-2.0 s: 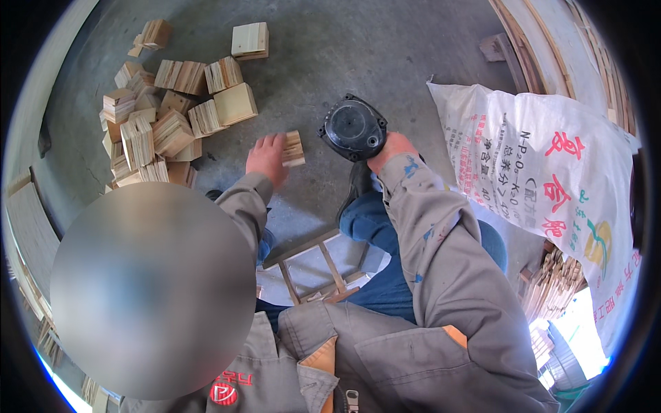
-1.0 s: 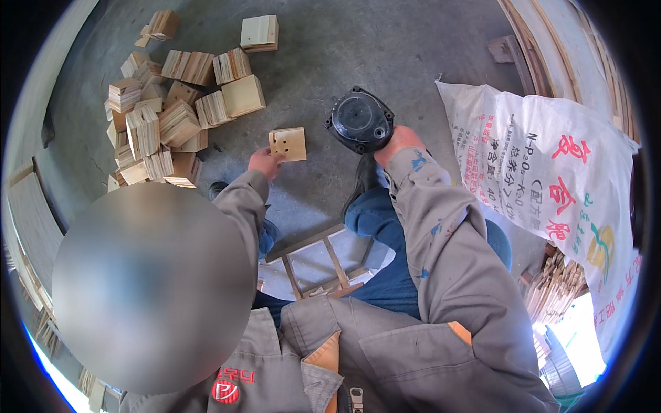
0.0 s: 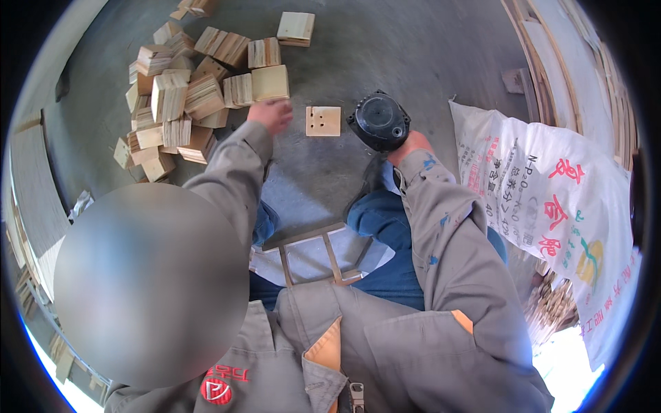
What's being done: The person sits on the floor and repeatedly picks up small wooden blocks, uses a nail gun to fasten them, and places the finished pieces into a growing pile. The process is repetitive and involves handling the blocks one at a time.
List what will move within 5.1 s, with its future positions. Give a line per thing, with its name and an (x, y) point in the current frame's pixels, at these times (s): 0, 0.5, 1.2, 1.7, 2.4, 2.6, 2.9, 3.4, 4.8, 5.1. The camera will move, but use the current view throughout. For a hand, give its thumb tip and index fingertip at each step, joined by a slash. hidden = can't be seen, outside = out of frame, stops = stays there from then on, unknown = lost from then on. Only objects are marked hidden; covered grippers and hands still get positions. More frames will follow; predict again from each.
black and yellow nail gun: (379, 122) (386, 122) (392, 116) (374, 111) (378, 111) (375, 113) (381, 105) (413, 117) (394, 125) (394, 128)
left hand: (289, 102)/(288, 101) (218, 110)/(224, 74) (217, 100)/(210, 52) (170, 124)/(160, 107) (175, 126)/(166, 106) (187, 118)/(180, 92) (205, 113)/(202, 68) (215, 112)/(210, 63) (305, 145)/(304, 105) (315, 137)/(315, 99)
right hand: (393, 149)/(395, 142) (396, 155)/(401, 144) (400, 152)/(394, 123) (381, 148)/(376, 110) (383, 151)/(382, 113) (379, 148)/(379, 109) (381, 143)/(378, 103) (410, 152)/(412, 133) (400, 152)/(404, 146) (396, 152)/(403, 148)

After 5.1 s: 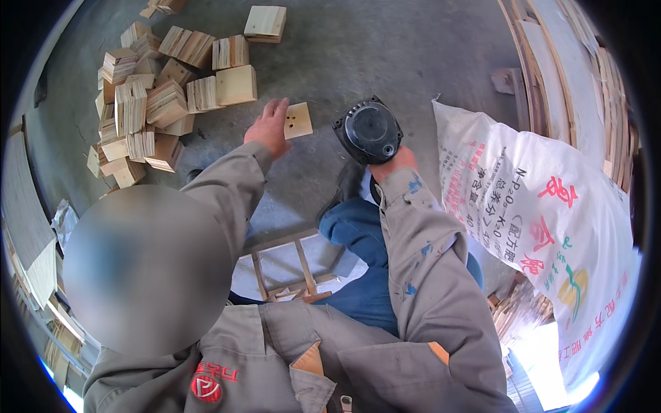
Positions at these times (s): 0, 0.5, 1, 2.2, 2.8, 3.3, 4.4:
black and yellow nail gun: (369, 131) (370, 131) (364, 120) (378, 116) (372, 121) (363, 122) (347, 129)
plywood block with dark holes: (295, 121) (285, 121) (212, 89) (149, 252) (152, 258) hidden hidden
left hand: (284, 142)/(284, 101) (277, 142)/(269, 109) (194, 103)/(189, 77) (157, 271)/(134, 254) (163, 276)/(138, 261) (141, 219)/(111, 198) (132, 123)/(122, 92)
right hand: (371, 158)/(379, 152) (370, 155)/(379, 151) (370, 149)/(375, 141) (387, 151)/(392, 137) (382, 151)/(386, 141) (375, 149)/(381, 143) (365, 152)/(367, 143)

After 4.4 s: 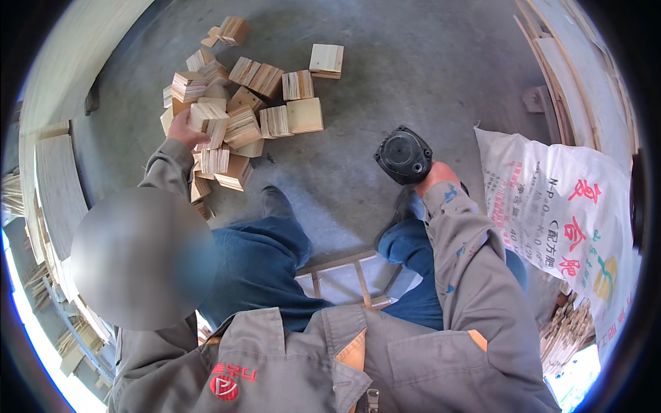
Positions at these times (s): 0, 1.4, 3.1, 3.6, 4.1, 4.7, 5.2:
black and yellow nail gun: (404, 156) (404, 163) (423, 147) (403, 136) (449, 133) (429, 155) (419, 159)
pale layered plywood block: (209, 123) (360, 150) (355, 150) stops
left hand: (204, 139)/(193, 110) (352, 168)/(349, 132) (268, 130)/(247, 86) (256, 129)/(236, 87) (261, 128)/(241, 85) (278, 137)/(263, 103) (325, 168)/(325, 144)
right hand: (421, 176)/(421, 168) (422, 186)/(425, 175) (426, 181)/(425, 156) (406, 171)/(403, 144) (441, 170)/(442, 139) (432, 183)/(437, 175) (426, 182)/(431, 175)

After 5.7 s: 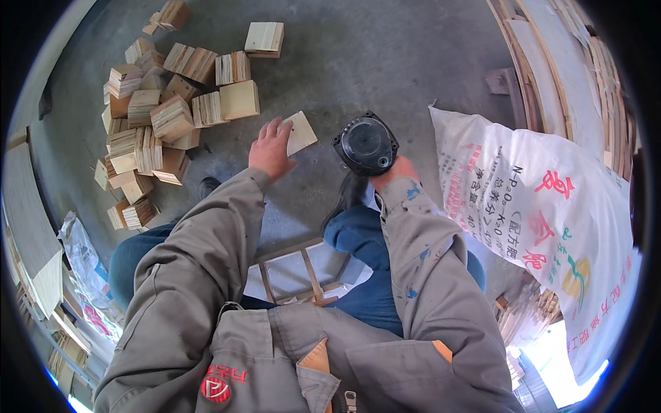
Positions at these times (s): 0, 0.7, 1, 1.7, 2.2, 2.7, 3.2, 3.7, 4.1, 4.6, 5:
black and yellow nail gun: (367, 145) (368, 144) (370, 145) (368, 140) (365, 136) (364, 138) (382, 132) (343, 123) (340, 120) (376, 109) (374, 138)
left hand: (289, 162)/(289, 124) (288, 136)/(292, 134) (271, 132)/(285, 143) (266, 133)/(278, 142) (223, 77)/(231, 90) (151, 151)/(150, 119) (183, 143)/(176, 96) (166, 144)/(156, 97) (156, 145)/(146, 97) (163, 145)/(158, 97) (184, 140)/(178, 98)
right hand: (372, 168)/(380, 161) (374, 168)/(382, 160) (376, 168)/(382, 159) (378, 170)/(384, 160) (377, 165)/(382, 156) (374, 171)/(381, 157) (384, 167)/(387, 149) (345, 166)/(341, 125) (341, 162)/(339, 124) (371, 150)/(370, 114) (381, 169)/(387, 160)

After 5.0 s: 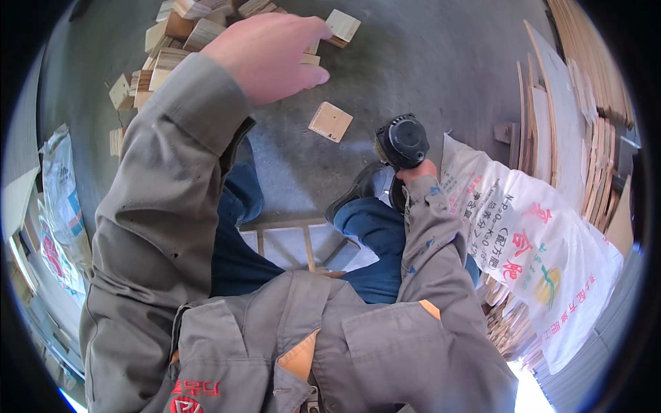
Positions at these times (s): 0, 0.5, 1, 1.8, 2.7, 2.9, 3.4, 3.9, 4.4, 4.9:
black and yellow nail gun: (402, 144) (394, 135) (388, 143) (390, 144) (382, 136) (383, 136) stops
pale layered plywood block: (330, 122) (330, 122) (330, 122) (331, 120) outside (124, 96) (130, 184) (113, 195) (131, 250) (151, 294)
left hand: (315, 69)/(319, 35) (292, 107)/(297, 78) (304, 139)/(322, 101) (315, 128)/(329, 102) (159, 96)/outside (134, 159)/(109, 78) (139, 218)/(126, 178) (115, 218)/(108, 197) (136, 267)/(117, 258) (156, 299)/(157, 304)
right hand: (401, 170)/(406, 165) (399, 165)/(401, 161) (396, 166)/(397, 161) (397, 165)/(399, 164) (392, 162)/(393, 157) (392, 163)/(395, 157) (393, 161)/(398, 156) stops

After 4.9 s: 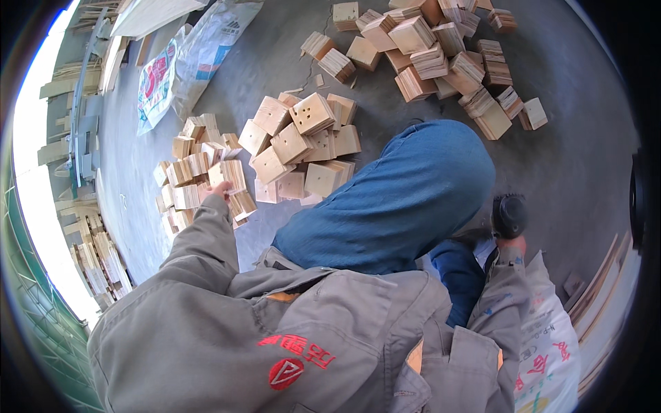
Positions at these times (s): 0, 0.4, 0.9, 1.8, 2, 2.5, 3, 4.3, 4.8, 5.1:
pale layered plywood block: (227, 177) (250, 205) (244, 188) (253, 140) hidden hidden hidden hidden hidden hidden
tan layered plywood block: (465, 73) (465, 73) (465, 73) (465, 73) (465, 73) (465, 73) (458, 73) (501, 166) (478, 165) (473, 168)
left hand: (229, 184)/(224, 188) (253, 220)/(236, 200) (250, 190)/(235, 178) (250, 141)/(239, 122) (291, 102)/(282, 78) (449, 73)/(473, 45) (442, 73)/(472, 59) (486, 160)/(512, 148) (475, 164)/(471, 160) (462, 157)/(456, 158)

